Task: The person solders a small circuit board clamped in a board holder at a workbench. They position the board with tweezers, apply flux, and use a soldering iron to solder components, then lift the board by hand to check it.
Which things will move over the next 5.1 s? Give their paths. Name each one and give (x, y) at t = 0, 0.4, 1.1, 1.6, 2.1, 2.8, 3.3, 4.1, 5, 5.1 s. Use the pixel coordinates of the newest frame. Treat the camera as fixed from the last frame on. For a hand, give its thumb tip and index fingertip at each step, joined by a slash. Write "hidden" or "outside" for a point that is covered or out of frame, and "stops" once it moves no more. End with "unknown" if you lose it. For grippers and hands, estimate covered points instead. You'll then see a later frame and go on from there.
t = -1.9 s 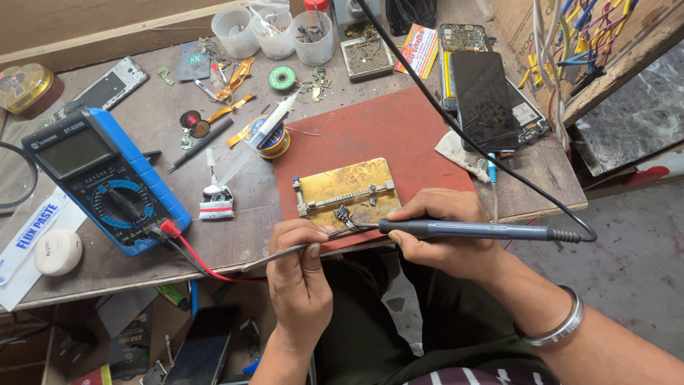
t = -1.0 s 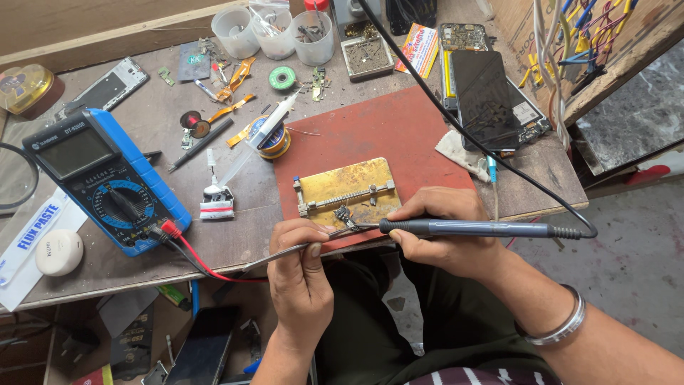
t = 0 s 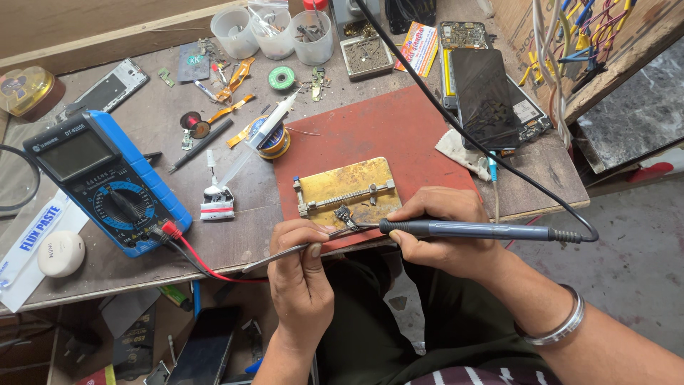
blue-grey soldering iron: (469, 230) (473, 221) (473, 232) (472, 230) (471, 231) (471, 232) (470, 234) (483, 223) (512, 214) (511, 211)
metal tweezers: (296, 248) (297, 248) (296, 251) (296, 249) (296, 250) (296, 250) (296, 250) (288, 248) (253, 265) (253, 262)
left hand: (316, 238)/(320, 236) (316, 239)/(320, 236) (317, 240)/(320, 238) (316, 239)/(320, 236) (317, 239)/(320, 237) (318, 240)/(321, 238) (316, 239)/(320, 236) (308, 239)/(313, 236) (271, 258)/(276, 246) (270, 258)/(275, 246)
right hand: (399, 234)/(397, 217) (401, 231)/(399, 213) (400, 241)/(399, 222) (400, 240)/(398, 223) (398, 242)/(398, 223) (398, 242)/(397, 223) (398, 243)/(398, 224) (412, 221)/(414, 206) (443, 214)/(437, 208) (445, 212)/(437, 209)

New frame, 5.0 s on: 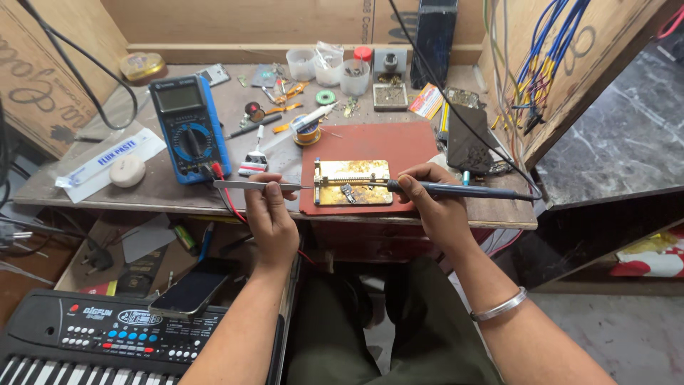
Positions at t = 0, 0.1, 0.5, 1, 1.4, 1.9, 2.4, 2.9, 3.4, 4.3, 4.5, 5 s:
blue-grey soldering iron: (453, 190) (452, 187) (450, 183) (444, 183) (433, 182) (425, 148) (381, 61) (401, 20) (385, 49) stops
metal tweezers: (260, 186) (260, 185) (260, 185) (261, 182) (251, 179) (252, 174) (265, 177) (262, 177) (258, 172) stops
left hand: (274, 184)/(280, 180) (273, 184)/(279, 180) (275, 185)/(280, 183) (278, 183)/(279, 183) (272, 182)/(274, 183) (270, 174)/(270, 171) (280, 176)/(279, 172) (277, 175)/(275, 171) (272, 172)/(271, 168) stops
right hand: (404, 180)/(402, 182) (405, 177)/(402, 182) (400, 176)/(397, 179) (396, 172)/(393, 176) (385, 171)/(386, 173) (384, 133)/(388, 131) (364, 61)/(366, 48) (376, 24)/(380, 16) (378, 59)/(386, 32) (320, 174)/(328, 165) (323, 175)/(323, 166) (339, 171)/(338, 165)

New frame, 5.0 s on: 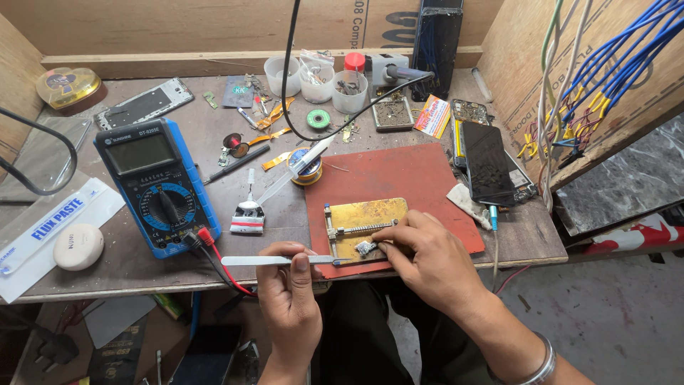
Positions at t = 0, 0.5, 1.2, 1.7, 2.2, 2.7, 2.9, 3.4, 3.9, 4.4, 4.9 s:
metal tweezers: (283, 260) (284, 259) (298, 299) (277, 334) (264, 357) (268, 361) (269, 362) (270, 364) (282, 361) (293, 324) (295, 316)
small black circuit board: (367, 247) (371, 253) (365, 284) (379, 321) (386, 343) (387, 343) (386, 343) (385, 342) (379, 334) (380, 314) (377, 311)
left hand: (303, 258)/(301, 250) (304, 259)/(302, 250) (364, 300)/(319, 302) (362, 328)/(310, 330) (363, 343)/(310, 341) (365, 343)/(309, 343) (365, 342)/(309, 343) (366, 340)/(311, 343) (370, 334)/(311, 344) (367, 321)/(311, 338) (367, 321)/(313, 335)
right hand: (383, 247)/(380, 237) (385, 253)/(388, 247) (391, 288)/(382, 279) (397, 334)/(390, 309) (396, 347)/(392, 317) (397, 345)/(393, 317) (396, 345)/(393, 320) (395, 342)/(394, 319) (398, 339)/(394, 319) (397, 318)/(394, 296) (394, 317)/(392, 296)

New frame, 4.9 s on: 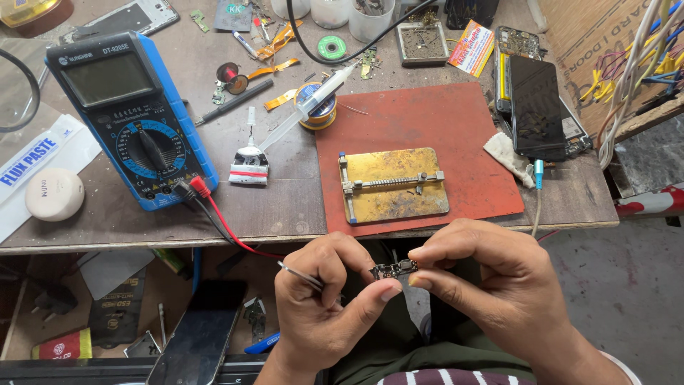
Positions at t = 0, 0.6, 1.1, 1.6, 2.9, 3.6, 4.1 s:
metal tweezers: (308, 279) (312, 280) (304, 281) (300, 285) (290, 295) (292, 294) (311, 277)
small black circuit board: (394, 269) (397, 271) (398, 270) (400, 269) (392, 263) (396, 265) (413, 277)
left hand: (394, 287)/(329, 301) (398, 288)/(331, 301) (403, 294)/(331, 293) (406, 298)/(329, 297) (401, 296)/(321, 297) (400, 293)/(329, 297) (410, 300)/(336, 289)
right hand: (423, 282)/(422, 259) (420, 286)/(421, 257) (421, 284)/(422, 255) (422, 279)/(423, 253) (447, 254)/(451, 271) (368, 314)/(360, 289) (360, 318)/(358, 295)

